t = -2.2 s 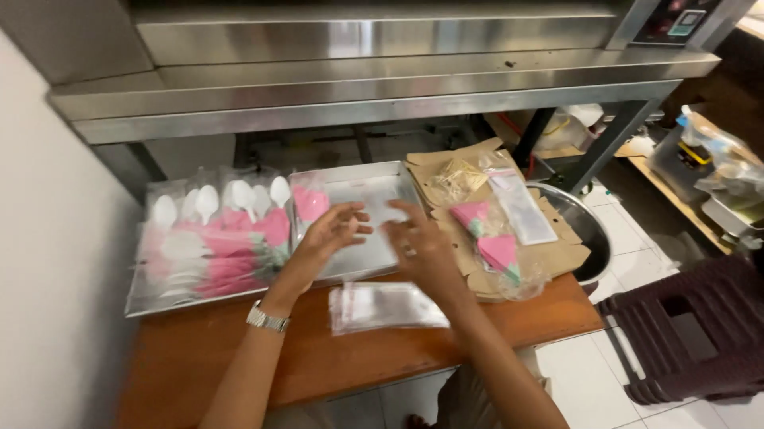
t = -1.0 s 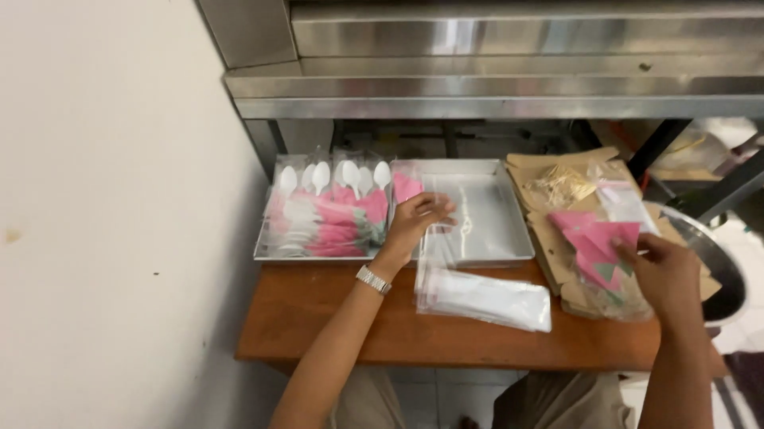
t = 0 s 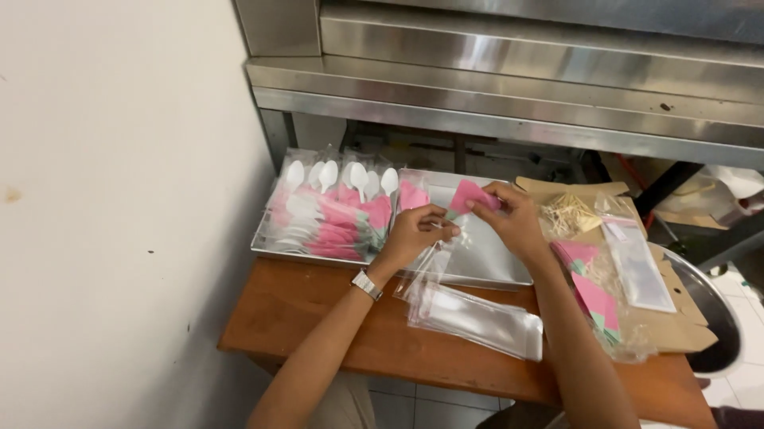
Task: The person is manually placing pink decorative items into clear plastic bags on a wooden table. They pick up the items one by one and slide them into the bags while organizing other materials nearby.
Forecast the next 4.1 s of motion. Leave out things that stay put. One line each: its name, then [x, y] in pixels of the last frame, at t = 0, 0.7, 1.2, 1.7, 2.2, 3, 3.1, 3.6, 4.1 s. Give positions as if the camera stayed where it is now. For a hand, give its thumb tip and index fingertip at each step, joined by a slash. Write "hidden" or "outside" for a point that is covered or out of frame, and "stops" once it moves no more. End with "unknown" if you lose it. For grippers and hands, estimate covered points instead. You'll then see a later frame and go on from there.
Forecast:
clear plastic bag: [424, 267] [428, 261] [435, 267] [438, 269] [436, 268] [444, 260] [448, 259] [451, 253] [453, 251]
pink and green folded napkin: [470, 199] [467, 218] [469, 216] [470, 223] [466, 228] [460, 234] [462, 233] [459, 242] [456, 247]
left hand: [457, 232]/[450, 214] [465, 236]/[459, 223] [460, 241]/[457, 228] [466, 247]/[458, 246] [462, 247]/[458, 239] [458, 249]/[460, 233] [463, 250]/[466, 228] [464, 257]/[467, 222] [466, 249]/[465, 216]
right hand: [468, 206]/[475, 200] [464, 231]/[466, 226] [468, 227]/[469, 222] [465, 239]/[461, 201] stops

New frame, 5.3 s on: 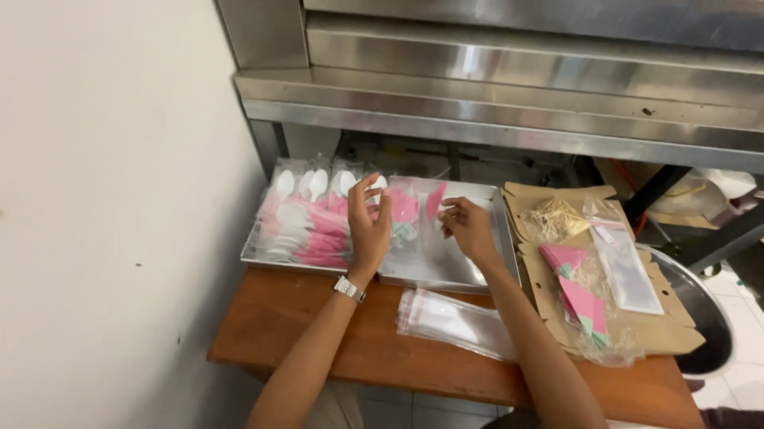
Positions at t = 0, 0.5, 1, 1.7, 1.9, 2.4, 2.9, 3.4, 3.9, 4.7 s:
clear plastic bag: [433, 218] [409, 223] [403, 208] stops
pink and green folded napkin: [434, 203] [408, 211] [404, 204] stops
clear plastic bag: hidden hidden hidden hidden hidden [452, 319] [452, 319] [452, 319] [455, 322] [477, 265]
left hand: [386, 195]/[377, 178] [388, 198]/[392, 188] [424, 245]/[434, 241] [424, 243]/[427, 237] [443, 240]/[449, 231] unknown
right hand: [439, 217]/[442, 206] [420, 223]/[427, 217] [424, 255]/[420, 237] [424, 248]/[425, 225] [428, 244]/[426, 225] [441, 264]/[436, 259] [463, 303]/[460, 299] [437, 357]/[451, 339] [448, 330]/[445, 328] [504, 247]/[526, 220]

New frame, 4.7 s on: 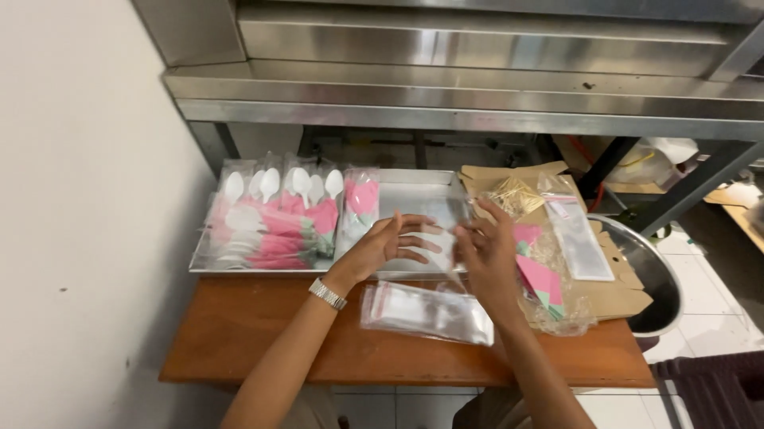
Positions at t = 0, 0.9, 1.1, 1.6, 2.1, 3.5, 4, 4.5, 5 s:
clear plastic bag: [437, 253] [412, 250] [412, 245] [410, 245] [390, 231] [401, 255] [404, 265] stops
pink and green folded napkin: [541, 282] [538, 272] [535, 277] [537, 282] [527, 275] [440, 189] [430, 200] [424, 216] [423, 225]
left hand: [405, 212]/[433, 224] [411, 221]/[406, 210] [411, 221]/[406, 208] [389, 210]/[395, 199] [385, 207]/[396, 193] [413, 224]/[413, 215] [421, 234]/[417, 220] [423, 236]/[419, 224] [425, 241]/[424, 230]
right hand: [457, 233]/[476, 205] [525, 281]/[532, 268] [530, 288]/[531, 274] [537, 260]/[541, 259] [514, 281]/[522, 276] [440, 197]/[446, 189] [428, 205]/[435, 198] [425, 222]/[425, 211] [427, 229]/[419, 214]

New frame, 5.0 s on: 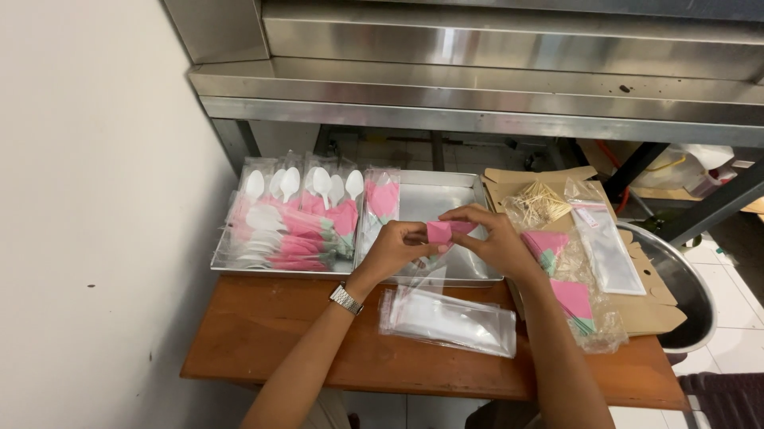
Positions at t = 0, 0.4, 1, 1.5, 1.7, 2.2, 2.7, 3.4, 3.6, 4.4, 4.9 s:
clear plastic bag: [420, 276] [416, 282] [428, 269] [433, 263] [432, 263] [429, 265] [429, 265] [424, 259] [424, 260] [409, 237] [388, 202]
pink and green folded napkin: [444, 232] [440, 242] [441, 241] [438, 247] [434, 249] [439, 242] [438, 248] [433, 242] [430, 249] [412, 224] [389, 200]
left hand: [448, 251]/[446, 239] [440, 252]/[441, 244] [439, 247]/[440, 242] [444, 247]/[446, 241] [443, 244]/[448, 237] [444, 259]/[447, 238] [446, 259]/[449, 235] [441, 254]/[446, 230] [442, 256]/[446, 230] [428, 225]/[416, 202] [394, 212]/[376, 180]
right hand: [449, 238]/[442, 222] [442, 250]/[433, 214] [444, 257]/[433, 211] [442, 260]/[429, 213] [441, 262]/[429, 213] [449, 253]/[443, 200] [448, 257]/[440, 204] [447, 250]/[444, 193] [443, 251]/[439, 197] [431, 238]/[430, 232] [427, 232]/[428, 215]

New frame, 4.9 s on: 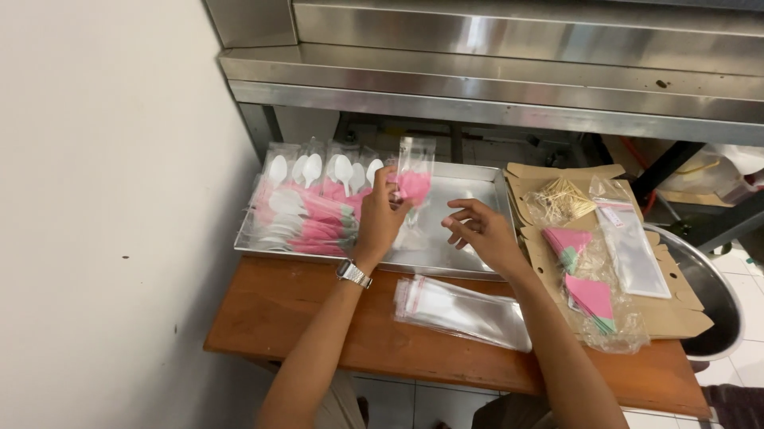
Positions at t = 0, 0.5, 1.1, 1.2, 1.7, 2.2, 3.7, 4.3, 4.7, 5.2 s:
clear plastic bag: [463, 312] [463, 312] [463, 312] [463, 312] [447, 306] [442, 271] [457, 245] [458, 246] [456, 247] [451, 246]
left hand: [415, 201]/[398, 169] [413, 222]/[411, 215] [425, 213]/[431, 208] [428, 212]/[434, 207] [435, 210]/[441, 209] [437, 204]/[439, 200] [472, 230]/[468, 222] stops
right hand: [448, 222]/[449, 205] [446, 226]/[442, 216] [450, 284]/[456, 286] [448, 296]/[458, 294] [450, 308]/[451, 286] [450, 282]/[453, 278] [470, 214]/[475, 211] [592, 294]/[593, 294] [589, 303]/[594, 309] [600, 302]/[598, 299]

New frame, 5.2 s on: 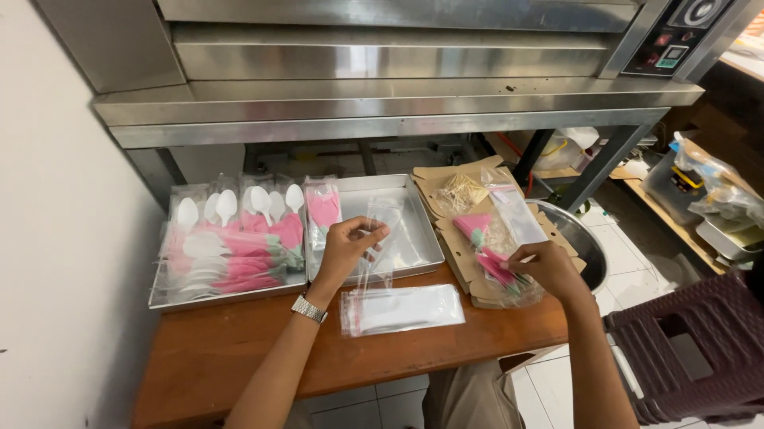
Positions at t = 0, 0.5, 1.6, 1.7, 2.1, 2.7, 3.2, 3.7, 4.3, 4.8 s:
clear plastic bag: [377, 248] [375, 242] [374, 254] [375, 254] [372, 261] [377, 268] [376, 269] [379, 268] [380, 255] [380, 253]
pink and green folded napkin: [498, 265] [505, 220] [411, 184] [408, 186] [386, 215] [390, 228] [387, 228] [389, 231] [383, 237] [381, 249]
left hand: [390, 231]/[386, 229] [385, 226]/[383, 225] [393, 234]/[386, 227] [394, 235]/[386, 228] [391, 233]/[385, 228] [389, 247]/[386, 243] [389, 247]/[385, 241] [390, 251]/[387, 243] [393, 246]/[391, 231] [393, 241]/[391, 226]
right hand: [507, 267]/[505, 265] [521, 224]/[525, 209] [406, 191]/[433, 159] [401, 192]/[419, 164] [391, 221]/[393, 211] [394, 225]/[392, 216] [392, 228]/[387, 221] [394, 245]/[376, 218] [391, 243]/[375, 201] [389, 239]/[374, 206]

